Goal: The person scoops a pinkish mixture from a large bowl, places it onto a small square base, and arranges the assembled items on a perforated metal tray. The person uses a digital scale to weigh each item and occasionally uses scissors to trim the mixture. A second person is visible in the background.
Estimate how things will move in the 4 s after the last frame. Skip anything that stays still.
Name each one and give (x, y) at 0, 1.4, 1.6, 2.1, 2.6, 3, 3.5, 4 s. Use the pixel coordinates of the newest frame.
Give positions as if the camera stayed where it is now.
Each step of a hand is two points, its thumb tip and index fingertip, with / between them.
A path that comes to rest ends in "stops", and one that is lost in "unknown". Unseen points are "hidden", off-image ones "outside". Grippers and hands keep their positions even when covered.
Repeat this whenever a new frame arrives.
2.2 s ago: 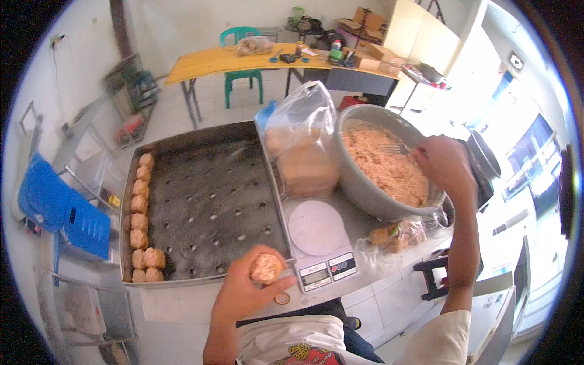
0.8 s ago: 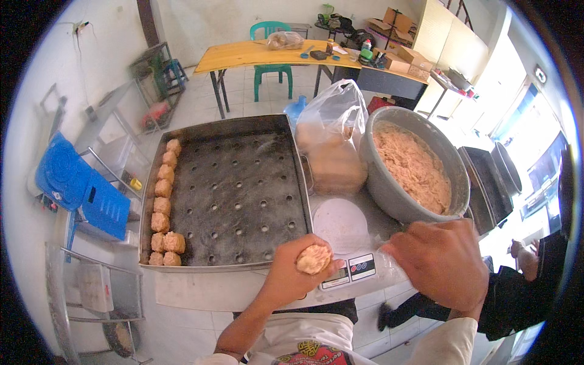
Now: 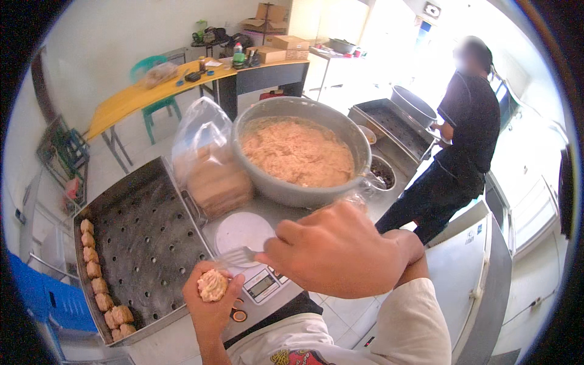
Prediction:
metal fork: (254, 255) (280, 304) (282, 292) (321, 135) (289, 235) (242, 291) (261, 254) (242, 264)
stuffed tofu piece: (213, 285) (246, 293) (249, 283) (245, 270) (231, 272) (220, 257) (232, 275) (222, 270)
left hand: (241, 278)/(226, 271) (272, 292)/(253, 289) (272, 288)/(255, 281) (280, 284)/(257, 265) (270, 289)/(242, 250) (267, 301)/(206, 222) (264, 277)/(245, 263) (254, 268)/(232, 257)
right hand: (274, 265)/(287, 255) (317, 288)/(316, 281) (317, 287)/(315, 281) (330, 151)/(330, 162) (317, 230)/(322, 222) (276, 283)/(281, 278) (290, 259)/(288, 246) (282, 265)/(284, 259)

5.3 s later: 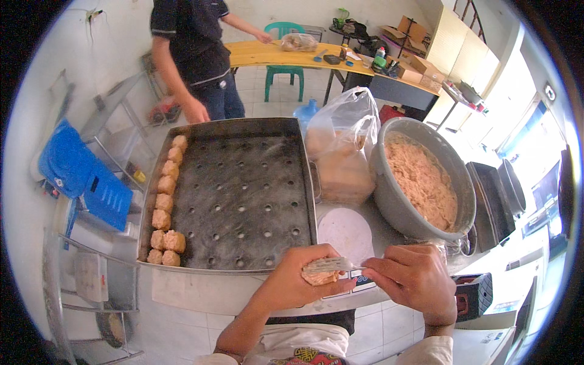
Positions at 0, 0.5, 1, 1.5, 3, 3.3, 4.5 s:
metal fork: (347, 266) (346, 267) (402, 237) (439, 213) stops
stuffed tofu piece: (321, 272) (310, 270) (312, 259) (328, 242) (350, 235) (309, 196) (180, 221)
left hand: (353, 285)/(339, 275) (341, 278)/(332, 271) (337, 273)/(331, 258) (325, 232)/(334, 211) (257, 321)/(256, 298) (245, 326)/(253, 302) (253, 313)/(257, 294)
right hand: (371, 276)/(378, 269) (384, 269)/(391, 263) (418, 201)/(424, 190) (327, 269)/(339, 214) (357, 250)/(349, 211) (312, 220)/(301, 170) (195, 230)/(176, 202)

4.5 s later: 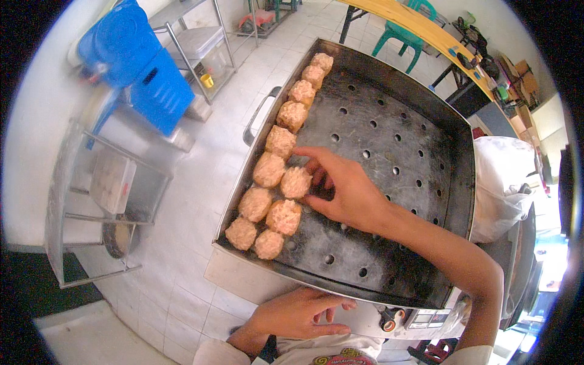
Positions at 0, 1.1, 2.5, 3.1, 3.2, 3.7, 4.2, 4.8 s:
plain fried tofu cube: hidden hidden hidden (464, 320) (463, 320) (463, 333) (480, 328) (461, 286)
left hand: (347, 335)/(352, 307) (302, 309)/(291, 295) (460, 334)/(463, 334) (457, 338)/(460, 336) (458, 336)/(460, 335) (464, 327)/(472, 323) (406, 346)/(415, 331) (406, 346)/(417, 325)
right hand: (307, 199)/(296, 148) (492, 320)/(498, 308) (452, 321)/(460, 318) (455, 318)/(463, 318) (452, 320)/(459, 319) (454, 337)/(462, 337) (475, 334)/(483, 331) (465, 289)/(468, 283)

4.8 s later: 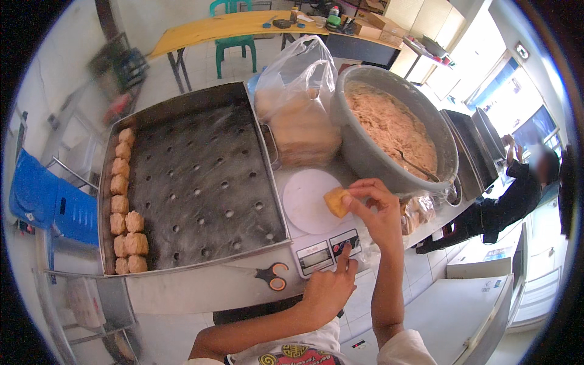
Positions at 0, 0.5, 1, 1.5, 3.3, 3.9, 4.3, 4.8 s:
plain fried tofu cube: (338, 202) (328, 202) (327, 205) (325, 206) (291, 236) (308, 194) (315, 198) (315, 198)
black and orange scissors: (262, 274) (262, 274) (262, 274) (262, 274) hidden (252, 294) (248, 298) (276, 360)
left hand: (353, 288)/(346, 263) (358, 290)/(349, 268) (356, 293)/(347, 272) (349, 287)/(346, 272) (290, 256)/(297, 213) (300, 208)/(316, 181) (302, 214)/(317, 163) (288, 212)/(300, 166)
right hand: (345, 201)/(349, 192) (334, 197)/(337, 193) (344, 196)/(344, 190) (341, 208)/(341, 194) (275, 283)/(270, 272) (268, 305)/(269, 291) (263, 309)/(252, 294) (288, 359)/(255, 358)

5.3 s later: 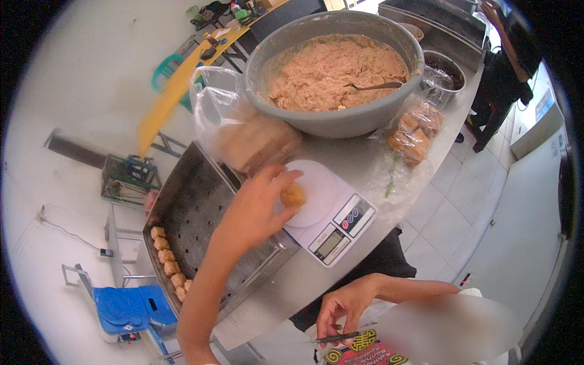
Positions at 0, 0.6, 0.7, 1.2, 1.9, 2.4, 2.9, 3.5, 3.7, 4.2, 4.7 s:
plain fried tofu cube: (293, 195) (268, 190) (273, 192) (280, 191) (298, 193) (295, 196) (295, 196) (295, 196) (296, 196) (247, 227) (272, 288)
black and orange scissors: (345, 337) (382, 215) (378, 225) (377, 195) (379, 241) (381, 229) (378, 220) (373, 224) (373, 237) (393, 242) (363, 257)
left hand: (293, 210)/(296, 175) (276, 204)/(271, 175) (280, 207)/(276, 178) (288, 205)/(284, 176) (299, 208)/(300, 179) (299, 218)/(294, 169) (301, 215)/(296, 169) (298, 220)/(296, 170) (299, 219)/(298, 173) (263, 243)/(263, 200) (288, 298)/(273, 268)
right hand: (351, 343)/(321, 347) (372, 244)/(363, 214) (371, 243)/(363, 214) (362, 223)/(367, 209) (369, 259)/(359, 238) (374, 243)/(365, 225) (370, 240)/(362, 220) (371, 239)/(357, 218) (369, 254)/(360, 232) (382, 277)/(371, 240) (382, 279)/(346, 247)

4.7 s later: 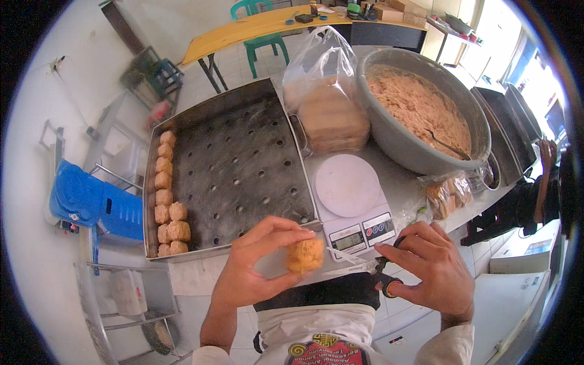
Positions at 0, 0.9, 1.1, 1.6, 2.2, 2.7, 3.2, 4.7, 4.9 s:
plain fried tofu cube: (305, 255) (299, 256) (301, 258) (305, 259) (307, 267) (296, 280) (305, 311) (328, 292) (320, 278)
black and orange scissors: (372, 266) (366, 263) (364, 263) (366, 267) (365, 279) (370, 296) (373, 324) (385, 268) (376, 260)
left hand: (300, 272)/(311, 236) (300, 270)/(307, 236) (300, 271)/(308, 238) (302, 273)/(310, 241) (308, 278)/(314, 249) (307, 287)/(303, 261) (315, 312)/(311, 292) (336, 302)/(337, 270) (327, 294)/(331, 259)
right hand: (389, 290)/(381, 249) (390, 279)/(378, 243) (388, 279)/(374, 238) (389, 283)/(381, 248) (395, 288)/(388, 264) (404, 315)/(409, 299) (405, 339)/(409, 315) (422, 277)/(400, 251) (414, 270)/(390, 242)

